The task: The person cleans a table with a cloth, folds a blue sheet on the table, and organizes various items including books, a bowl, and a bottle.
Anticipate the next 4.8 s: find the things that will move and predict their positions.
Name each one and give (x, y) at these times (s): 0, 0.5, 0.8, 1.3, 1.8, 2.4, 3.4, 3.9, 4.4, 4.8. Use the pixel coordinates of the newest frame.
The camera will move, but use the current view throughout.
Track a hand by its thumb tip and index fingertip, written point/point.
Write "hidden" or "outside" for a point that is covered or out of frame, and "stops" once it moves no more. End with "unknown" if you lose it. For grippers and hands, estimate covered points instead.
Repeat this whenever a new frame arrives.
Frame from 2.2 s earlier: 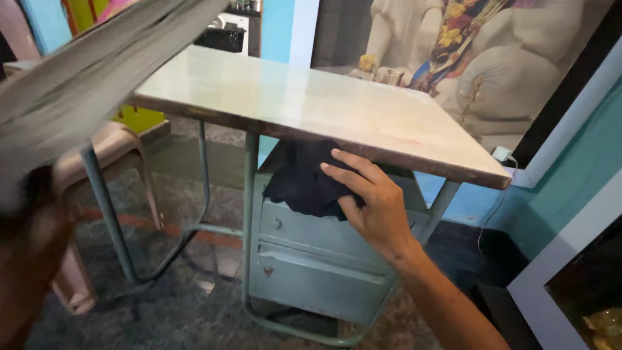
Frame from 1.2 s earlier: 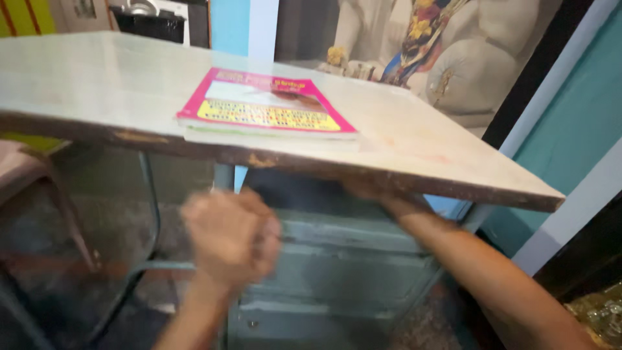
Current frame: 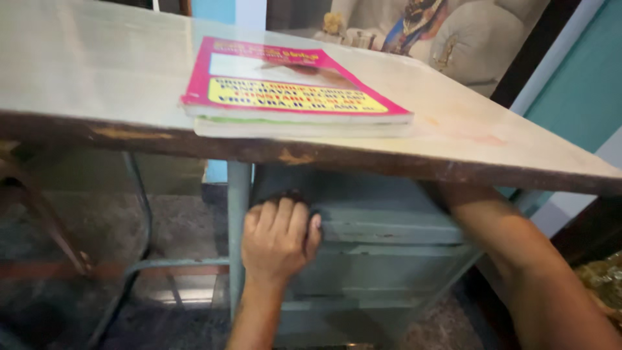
black cloth: hidden (308, 166) (416, 170) (408, 210) (489, 232) (520, 203) (499, 247) (468, 251) (445, 260) (441, 253)
left hand: (317, 216)/(302, 207) (328, 215)/(320, 204) (323, 209)/(317, 192) (312, 214)/(304, 196) (423, 256)/(417, 216) (428, 248)/(425, 208) (398, 239)/(418, 214) (442, 263)/(429, 223) (493, 241)/(465, 247) (463, 245)/(446, 245)
right hand: (342, 168)/(329, 145) (332, 193)/(328, 165) (427, 182)/(429, 161) (396, 253)/(401, 221) (468, 264)/(513, 249) (522, 220)/(557, 210) (504, 241)/(505, 226) (474, 253)/(480, 239) (448, 244)/(445, 221) (382, 220)/(377, 204)

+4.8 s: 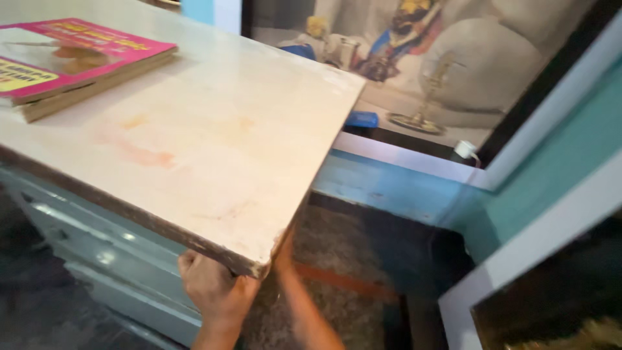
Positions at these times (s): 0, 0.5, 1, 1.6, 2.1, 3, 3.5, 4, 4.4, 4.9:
black cloth: (287, 264) (291, 255) hidden hidden hidden hidden (239, 323) (181, 216) (213, 199) (219, 196)
left hand: (259, 251)/(237, 242) (271, 237)/(248, 223) (271, 231)/(243, 214) (278, 242)/(249, 219) (279, 243)/(250, 224) (267, 252)/(248, 232) (226, 278)/(215, 230) (68, 198)/(21, 171) (80, 202)/(44, 165) (92, 265)/(89, 201)
right hand: (273, 214)/(283, 198) (260, 264)/(272, 230) (294, 217)/(290, 204) (297, 179)/(297, 169) (271, 227)/(274, 214) (277, 267)/(260, 250) (263, 283)/(263, 268) (160, 243)/(149, 215) (194, 224)/(191, 199) (204, 223)/(210, 198)

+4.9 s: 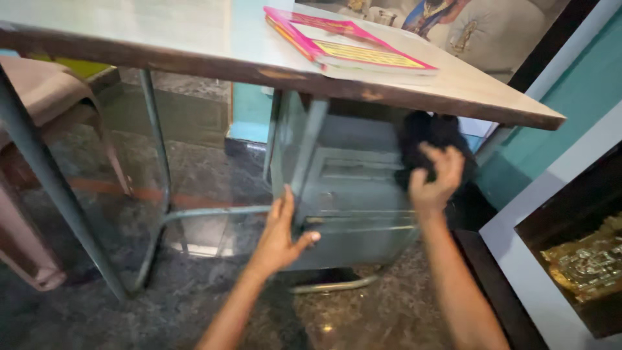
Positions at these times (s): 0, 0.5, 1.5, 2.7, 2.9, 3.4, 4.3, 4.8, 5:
black cloth: (432, 146) (313, 185) (207, 64) (108, 194) (124, 220) (151, 262) (269, 190) (209, 204) (233, 197)
left hand: (318, 235)/(283, 186) (225, 184)/(213, 162) (85, 185)/(78, 173) (53, 171)/(55, 155) (68, 174)/(60, 160) (104, 183)/(100, 189) (135, 198)/(126, 203) (138, 200)/(132, 208) (136, 200)/(132, 210)
right hand: (416, 172)/(422, 150) (296, 204)/(293, 194) (200, 99)/(183, 47) (70, 213)/(108, 176) (117, 283)/(127, 250) (139, 267)/(143, 237) (263, 202)/(270, 184) (211, 215)/(196, 196) (244, 207)/(234, 187)

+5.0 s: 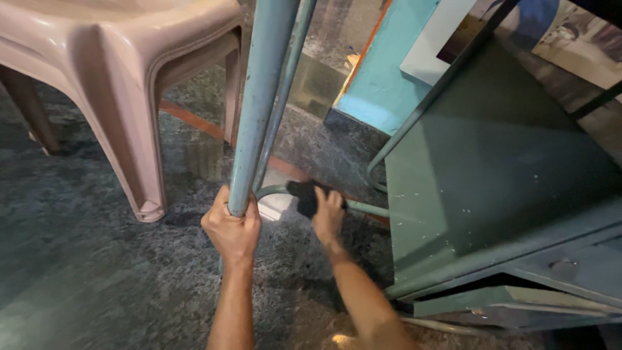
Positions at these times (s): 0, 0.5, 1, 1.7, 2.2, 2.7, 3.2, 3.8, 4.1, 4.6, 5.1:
black cloth: (313, 197) (299, 206) (528, 174) (498, 158) (439, 226) (439, 191) (464, 185) (537, 211) (570, 246) outside (522, 191)
left hand: (248, 191)/(240, 202) (253, 198)/(243, 205) (274, 223)/(233, 205) (396, 264)/(372, 227) (417, 270)/(391, 234) (456, 209)/(436, 202) (466, 218)/(465, 173) (529, 227)/(535, 195) (519, 228)/(535, 224) (450, 164)/(469, 170) (395, 160)/(413, 164)
right hand: (320, 212)/(318, 187) (307, 214)/(302, 195) (478, 204)/(487, 196) (465, 179)/(473, 168) (424, 249)/(428, 240) outside outside outside (575, 248)/outside (569, 219)/(587, 203) (486, 214)/(495, 205)

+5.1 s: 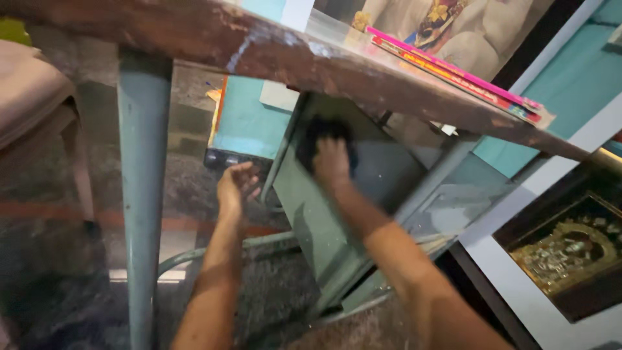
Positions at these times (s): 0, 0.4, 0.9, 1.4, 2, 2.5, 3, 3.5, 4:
black cloth: (327, 146) (285, 214) (298, 146) (279, 150) (271, 213) (343, 183) (366, 208) (318, 268) (315, 259)
left hand: (233, 169)/(248, 165) (227, 174)/(241, 170) (236, 183)/(247, 178) (235, 178)/(246, 177) (240, 180)/(248, 181) (257, 176)/(263, 180) (278, 293)/(273, 291) (274, 265)/(280, 253) (294, 256)/(293, 236)
right hand: (316, 172)/(319, 163) (285, 228)/(288, 222) (293, 167)/(297, 161) (276, 155)/(279, 152) (262, 235)/(268, 224) (342, 207)/(339, 198) (358, 224)/(358, 215) (311, 269)/(311, 256) (305, 254)/(304, 246)

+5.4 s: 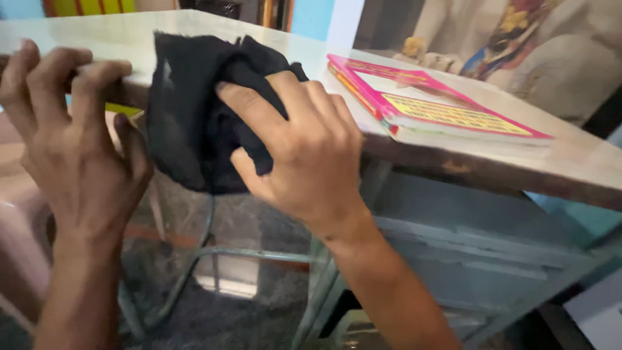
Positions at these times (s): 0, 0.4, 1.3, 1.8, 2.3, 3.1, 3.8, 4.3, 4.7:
black cloth: (219, 112) outside outside stops
stack of books with pink cover: (428, 99) (428, 99) (421, 63) (422, 172) hidden outside outside hidden hidden
left hand: (102, 142)/(114, 102) (94, 158)/(100, 119) (355, 233)/(315, 192) (357, 281)/(339, 291) outside outside (390, 349)/(367, 329) outside unknown
right hand: (241, 148)/(223, 91) (231, 160)/(233, 114) (376, 118)/(394, 88) (434, 239)/(444, 203) outside outside (475, 334)/(468, 311) outside/(423, 280) unknown

